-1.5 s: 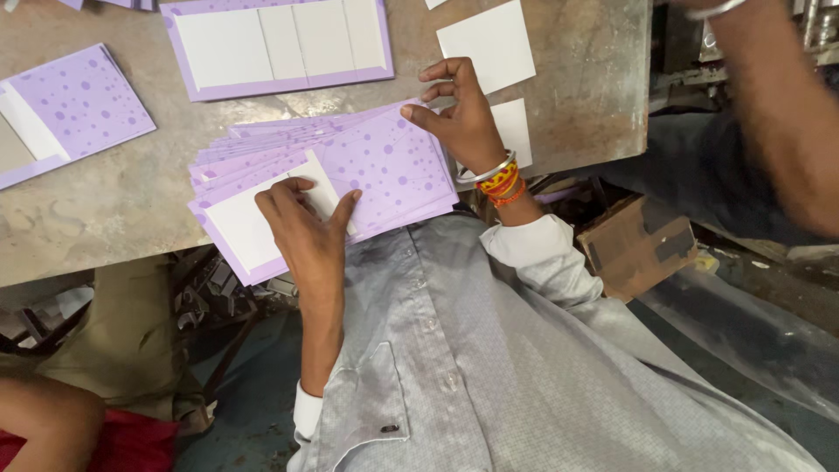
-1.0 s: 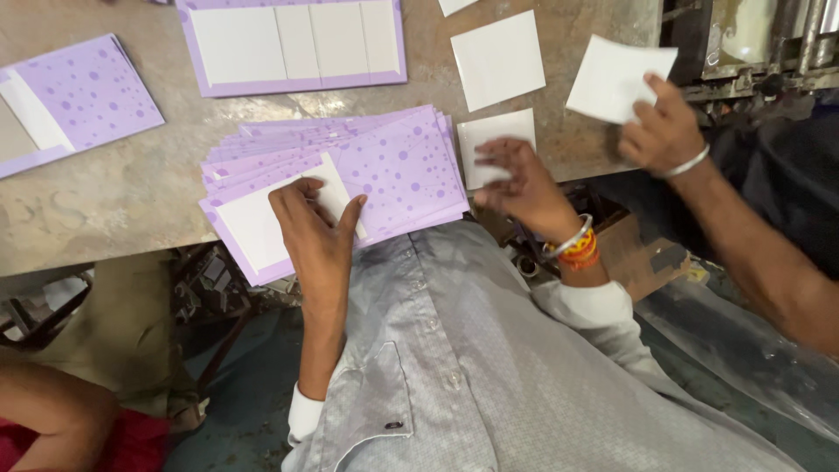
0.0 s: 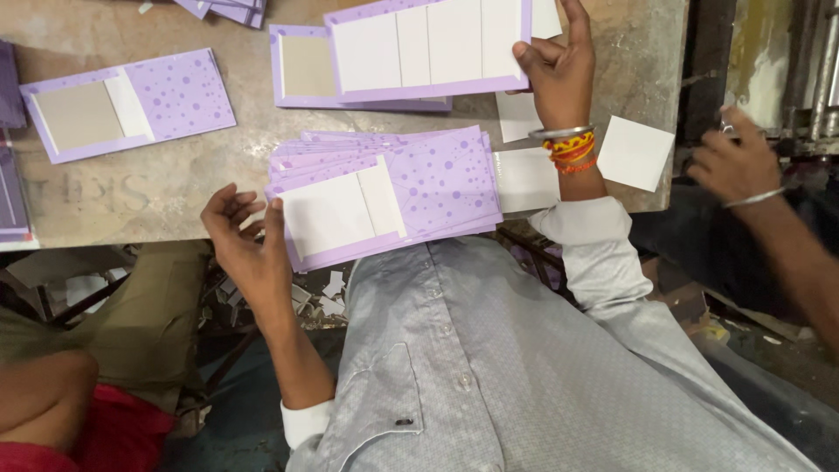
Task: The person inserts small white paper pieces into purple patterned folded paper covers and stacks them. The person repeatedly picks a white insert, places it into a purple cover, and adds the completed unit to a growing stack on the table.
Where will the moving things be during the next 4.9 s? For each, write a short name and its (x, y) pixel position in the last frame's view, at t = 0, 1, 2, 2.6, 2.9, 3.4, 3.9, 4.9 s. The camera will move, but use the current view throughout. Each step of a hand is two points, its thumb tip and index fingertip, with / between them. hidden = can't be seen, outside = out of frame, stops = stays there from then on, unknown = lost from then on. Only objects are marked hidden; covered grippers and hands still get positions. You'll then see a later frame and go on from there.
purple cover with white panels: (430, 46) (362, 68) (362, 208) (367, 202) stops
white-backed purple dotted paper insert: (520, 114) (520, 114) (520, 114) (520, 114) (553, 88) (536, 149) (433, 181) (428, 181)
left hand: (278, 204)/(237, 188) (269, 205)/(226, 188) (267, 219)/(166, 201) (241, 218)/(177, 205) (244, 224)/(184, 207) (439, 287)/(395, 193) (395, 203)/(387, 198) (389, 200)/(373, 202)
right hand: (519, 53)/(565, 0) (448, 76)/(474, 41) (480, 196)/(513, 149) (592, 100)/(554, 69) (589, 86)/(576, 72) (552, 195)/(556, 146) (474, 193)/(475, 174) (459, 189)/(479, 179)

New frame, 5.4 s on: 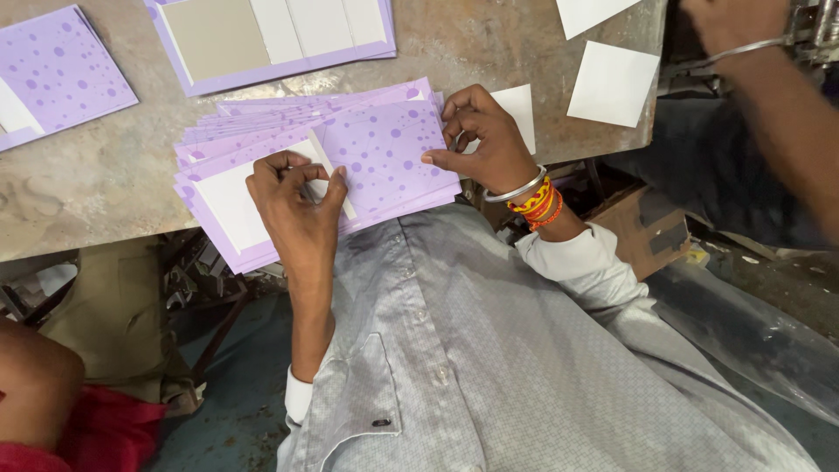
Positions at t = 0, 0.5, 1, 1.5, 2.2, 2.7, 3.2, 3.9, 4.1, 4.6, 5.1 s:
purple cover with grey and white panels: (275, 30) (275, 30) (275, 30) (275, 30) (275, 30) (291, 20) outside (324, 188) stops
left hand: (345, 176)/(327, 179) (346, 177)/(328, 180) (346, 174)/(328, 177) (347, 177)/(326, 180) (317, 182)/(240, 149) (152, 225)/(76, 237) (181, 182)/(87, 171) (189, 211)/(85, 216) (171, 218)/(78, 222) (180, 228)/(106, 224) (381, 263)/(311, 139)
right hand: (427, 162)/(448, 148) (428, 160)/(451, 147) (428, 160)/(461, 116) (428, 96)/(450, 68) (477, 142)/(495, 80) (387, 36)/outside outside (480, 143)/(496, 103) (551, 34)/outside outside (531, 148)/(554, 126)

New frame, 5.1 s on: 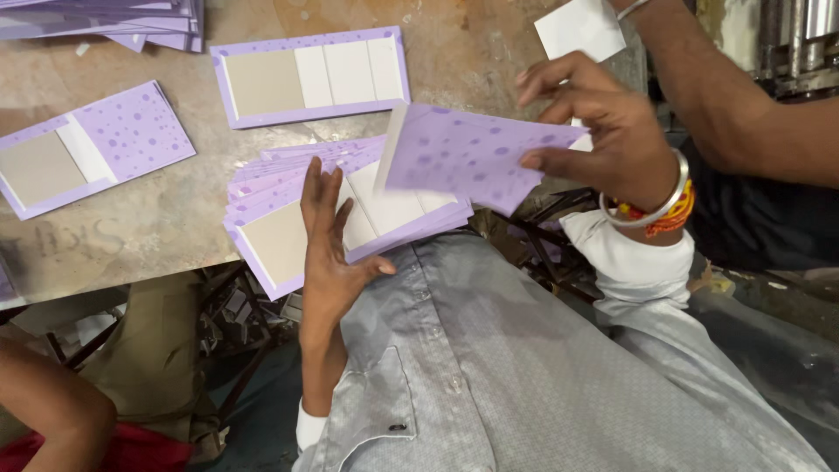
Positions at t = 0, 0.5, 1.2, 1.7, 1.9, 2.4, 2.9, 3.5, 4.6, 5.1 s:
white-backed purple dotted paper insert: (472, 155) (419, 200) (394, 197) (398, 196) (400, 195) (400, 195) (402, 195) (403, 193) (388, 184) (384, 182)
left hand: (396, 271)/(336, 168) (390, 243)/(375, 227) (366, 228)/(353, 226) (367, 227)/(352, 226) (366, 227)/(351, 227) (368, 227)/(352, 229) (370, 227)/(354, 228) (368, 228)/(353, 230) (383, 232)/(311, 183) (382, 230)/(312, 181)
right hand: (521, 164)/(538, 145) (464, 179)/(467, 170) (420, 170)/(438, 159) (421, 173)/(439, 158) (422, 173)/(440, 159) (423, 175)/(441, 161) (424, 175)/(441, 157) (422, 177)/(439, 128) (406, 146)/(422, 86) (406, 142)/(421, 85)

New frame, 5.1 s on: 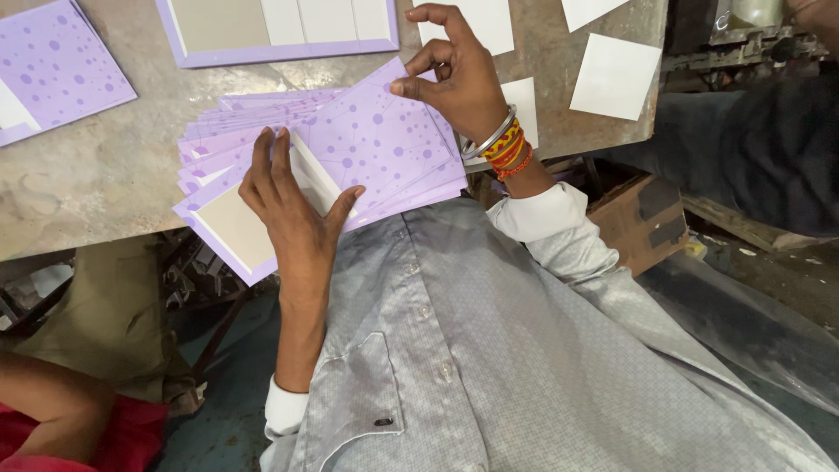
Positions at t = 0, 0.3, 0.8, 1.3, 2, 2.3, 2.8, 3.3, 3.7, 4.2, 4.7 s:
purple cover with grey and white panels: (311, 174) (315, 176) (311, 171) (328, 182) (329, 186) (329, 186) (329, 186) hidden hidden hidden hidden
purple cover with grey and white panels: (281, 18) (281, 18) (281, 18) (281, 18) (287, 18) (298, 14) outside (333, 168) (344, 196) (334, 205) (334, 205)
white-backed purple dotted paper insert: (368, 138) (371, 139) (366, 135) (394, 157) (394, 165) (394, 165) (394, 165) hidden hidden hidden hidden
white-backed purple dotted paper insert: (591, 9) (591, 9) (591, 9) (591, 9) (591, 9) (591, 9) (591, 9) (591, 9) (591, 9) (591, 9) (653, 8)
left hand: (366, 193)/(282, 134) (367, 195)/(281, 136) (363, 192)/(280, 131) (372, 213)/(313, 133) (376, 214)/(304, 135) (359, 205)/(262, 117) (340, 179)/(257, 104) (140, 202)/(136, 155) (238, 244)/(132, 204) (219, 230)/(133, 205) (272, 213)/(209, 177)
right hand: (395, 91)/(414, 19) (415, 64)/(427, 9) (460, 186)/(472, 90) (430, 136)/(458, 66) (382, 11)/outside (375, 13)/outside outside (459, 150)/(520, 90) (464, 164)/(507, 113) (690, 11)/outside outside

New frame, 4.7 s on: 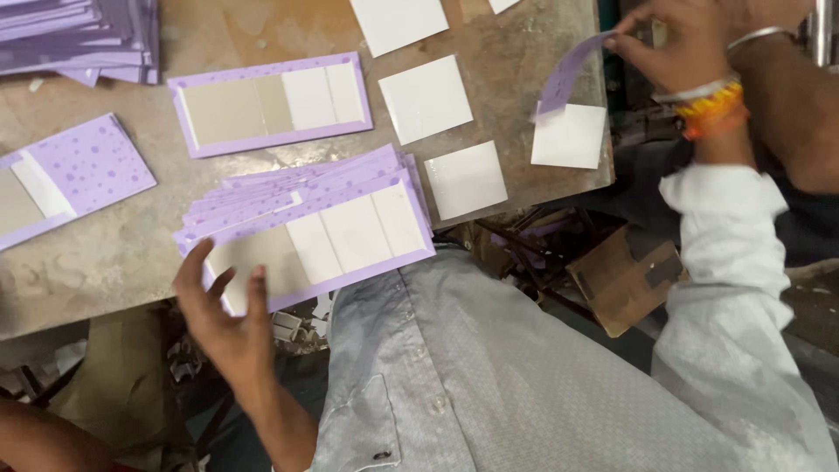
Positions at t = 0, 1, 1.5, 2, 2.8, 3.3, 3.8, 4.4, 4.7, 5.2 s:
purple cover with two grey panels: (271, 105) (271, 105) (271, 105) (271, 105) (271, 105) (271, 105) (271, 105) (283, 117) (282, 115) (279, 109)
white-backed purple dotted paper insert: (568, 73) (382, 240) (379, 241) (378, 242) (378, 238) (379, 238) (376, 240) stops
left hand: (259, 268)/(205, 242) (356, 264)/(338, 252) (354, 266)/(335, 252) (353, 267)/(330, 252) (355, 264)/(324, 255) (357, 264)/(318, 252) (355, 261)/(295, 230) (322, 257)/(288, 235) (319, 255)/(283, 229) (322, 254)/(283, 218)
right hand: (618, 44)/(626, 33) (420, 218)/(428, 213) (416, 217)/(425, 212) (413, 217)/(432, 187) (417, 217)/(435, 187) (420, 214)/(439, 182) (454, 286)/(460, 197) (360, 129)/(374, 58) (365, 117)/(380, 65) (364, 96)/(378, 32)

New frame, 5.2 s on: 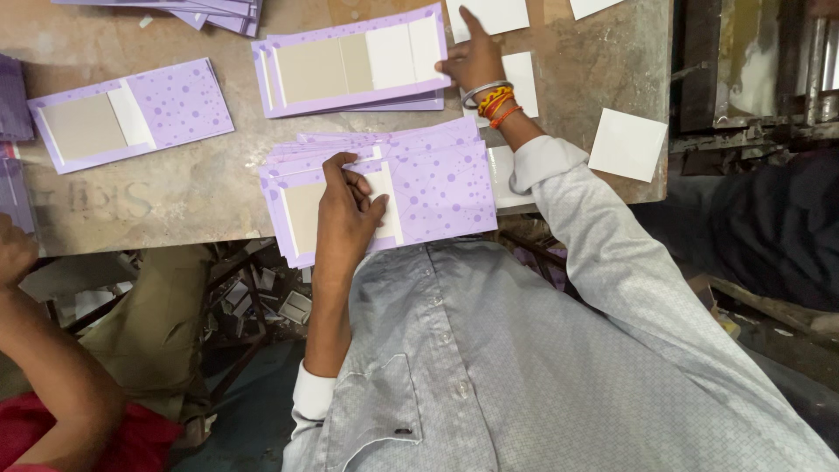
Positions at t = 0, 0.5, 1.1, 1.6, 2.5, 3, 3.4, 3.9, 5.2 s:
purple cover with two grey panels: (354, 63) (394, 73) (382, 199) stops
white-backed purple dotted paper insert: (627, 144) (627, 144) (627, 144) (627, 144) (663, 168) (450, 198) (444, 194) stops
left hand: (384, 201)/(355, 158) (273, 189)/(250, 163) (304, 215)/(240, 189) (284, 213)/(238, 195) (438, 240)/(401, 163) (424, 218)/(413, 203) (425, 217)/(402, 211) (419, 216)/(397, 210) (423, 211)/(392, 203)
right hand: (436, 65)/(463, 3) (540, 93)/(593, 27) (504, 188)/(530, 143) (674, 119)/(660, 74) (690, 180)/(704, 151) (501, 211)/(503, 186) (483, 199)/(500, 188) (476, 200)/(500, 189) (484, 155)/(511, 129)

